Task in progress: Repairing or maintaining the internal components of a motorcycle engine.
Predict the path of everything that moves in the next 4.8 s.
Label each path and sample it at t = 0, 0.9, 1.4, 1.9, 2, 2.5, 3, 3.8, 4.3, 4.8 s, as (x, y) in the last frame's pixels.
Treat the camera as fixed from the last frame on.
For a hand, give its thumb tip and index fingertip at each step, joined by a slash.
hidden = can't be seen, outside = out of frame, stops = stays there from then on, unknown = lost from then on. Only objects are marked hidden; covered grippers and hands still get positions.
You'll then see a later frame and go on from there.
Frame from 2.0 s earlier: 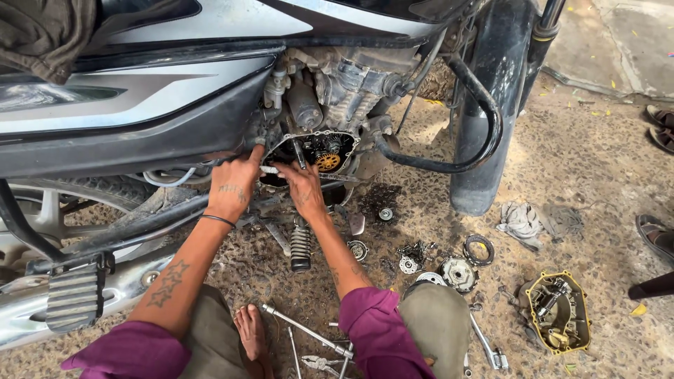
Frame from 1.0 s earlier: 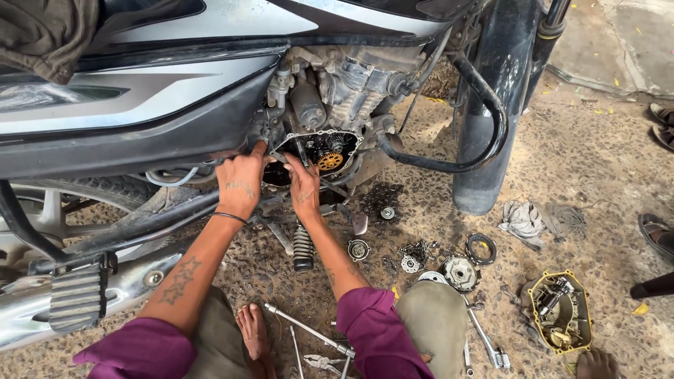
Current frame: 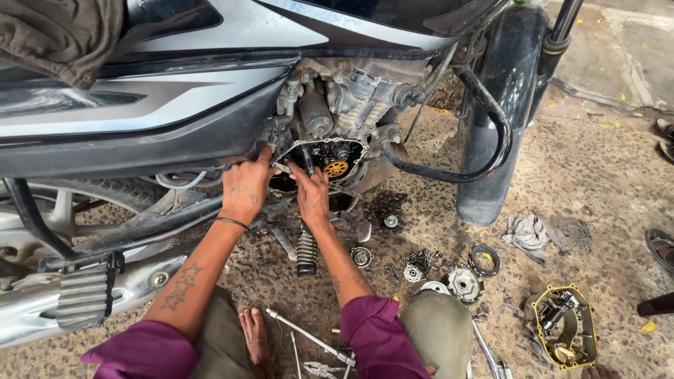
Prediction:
small flat metal scraper blade: (282, 167) (282, 166) (278, 169) (280, 169) (279, 167) (325, 143) (323, 153) (300, 156) (301, 152) (311, 158)
left hand: (277, 169)/(266, 151) (277, 166)/(266, 156) (277, 175)/(268, 151) (271, 165)/(269, 158) (273, 166)/(270, 158) (266, 169)/(269, 168) (278, 177)/(278, 156) (283, 177)/(283, 146) (283, 176)/(271, 170) (276, 199)/(268, 196)
right hand: (300, 179)/(290, 162) (299, 177)/(291, 160) (297, 180)/(287, 162) (291, 181)/(287, 165) (299, 183)/(289, 166) (337, 153)/(336, 145) (329, 162)/(339, 163) (317, 161)/(318, 161) (313, 158)/(318, 160) (322, 154)/(319, 154)

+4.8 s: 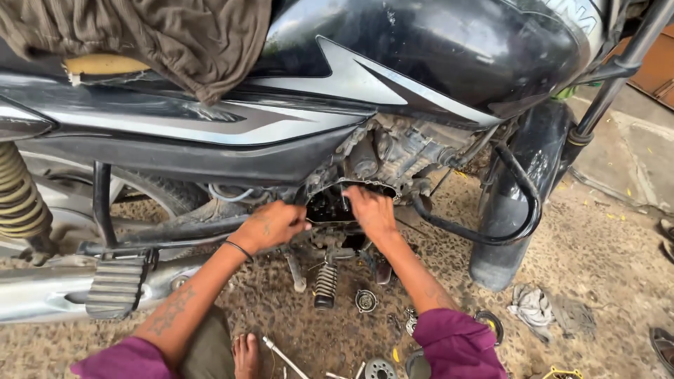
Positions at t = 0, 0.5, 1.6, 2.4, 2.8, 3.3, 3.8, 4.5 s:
small flat metal scraper blade: (343, 194) (338, 183) hidden hidden hidden hidden (414, 196) hidden
left hand: (309, 228)/(301, 224) (312, 196)/(325, 173) unknown

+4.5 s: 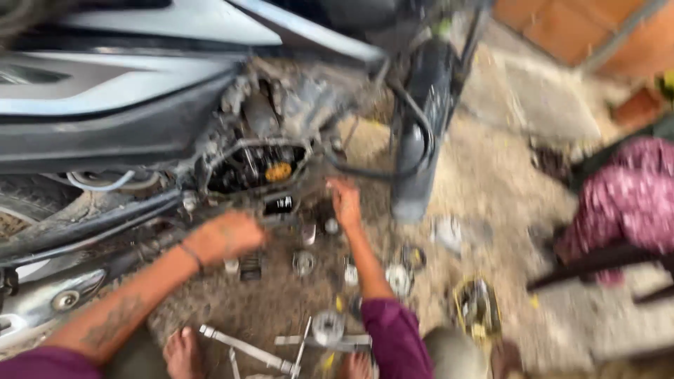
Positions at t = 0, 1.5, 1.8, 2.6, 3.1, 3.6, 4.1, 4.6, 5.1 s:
left hand: (250, 239)/(262, 236) (276, 257)/(270, 258) (278, 256)/(271, 258) (286, 261)/(277, 259) stops
right hand: (332, 186)/(327, 179) (309, 164)/(309, 164) (305, 161)/(306, 163) (308, 155)/(312, 158) (306, 156)/(307, 155) (316, 158)/(311, 155) (311, 159)/(307, 157) (312, 156)/(309, 155) (305, 161)/(304, 158)

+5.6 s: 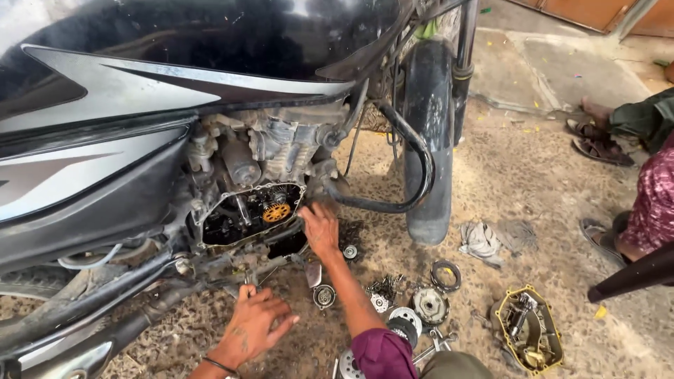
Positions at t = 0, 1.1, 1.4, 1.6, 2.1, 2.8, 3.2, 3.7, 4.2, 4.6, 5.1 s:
small flat metal scraper blade: (298, 214) hidden hidden (308, 204) (303, 215) stops

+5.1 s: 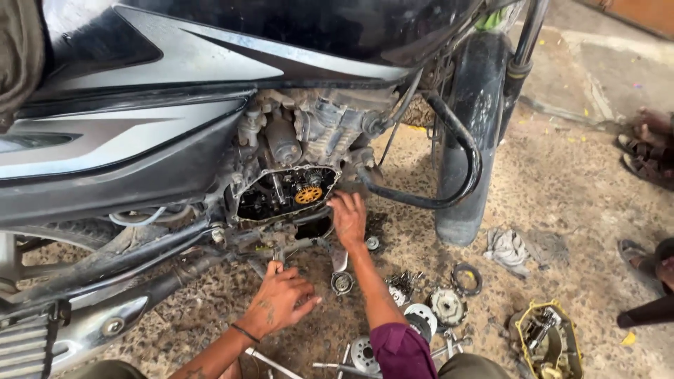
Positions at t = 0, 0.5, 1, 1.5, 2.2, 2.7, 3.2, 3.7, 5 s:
small flat metal scraper blade: (325, 203) (326, 204) (322, 204) (322, 196) (317, 201) (326, 190) hidden hidden (336, 192)
left hand: (317, 301)/(305, 299) (319, 299)/(306, 299) (317, 298)/(304, 299) (315, 296)/(303, 294) (313, 297)/(299, 296) (312, 295)/(300, 293) (313, 300)/(300, 297) (313, 303)/(300, 299) (316, 287)/(312, 281)
right hand: (334, 205)/(329, 203) (332, 205)/(329, 202) (332, 202)/(330, 199) (331, 199)/(328, 197) (329, 202)/(327, 198) (335, 191)/(332, 190) (332, 196)/(329, 194) (337, 193)/(335, 191) (345, 195)/(341, 194)

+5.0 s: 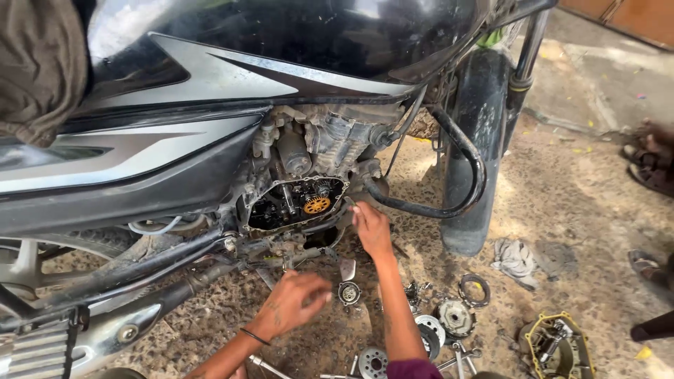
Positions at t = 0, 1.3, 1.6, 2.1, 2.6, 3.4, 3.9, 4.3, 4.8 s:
small flat metal scraper blade: (350, 204) (333, 208) (359, 197) (353, 196) (349, 200) (347, 198) stops
left hand: (329, 296)/(326, 290) (262, 217)/(264, 218) (285, 269)/(314, 258) (331, 235)/(328, 229) (341, 204)/(338, 195) stops
right hand: (358, 207)/(354, 206) (340, 219)/(326, 223) (367, 201)/(361, 195) (360, 200)/(357, 193) (363, 199)/(358, 195) (357, 203)/(355, 197) stops

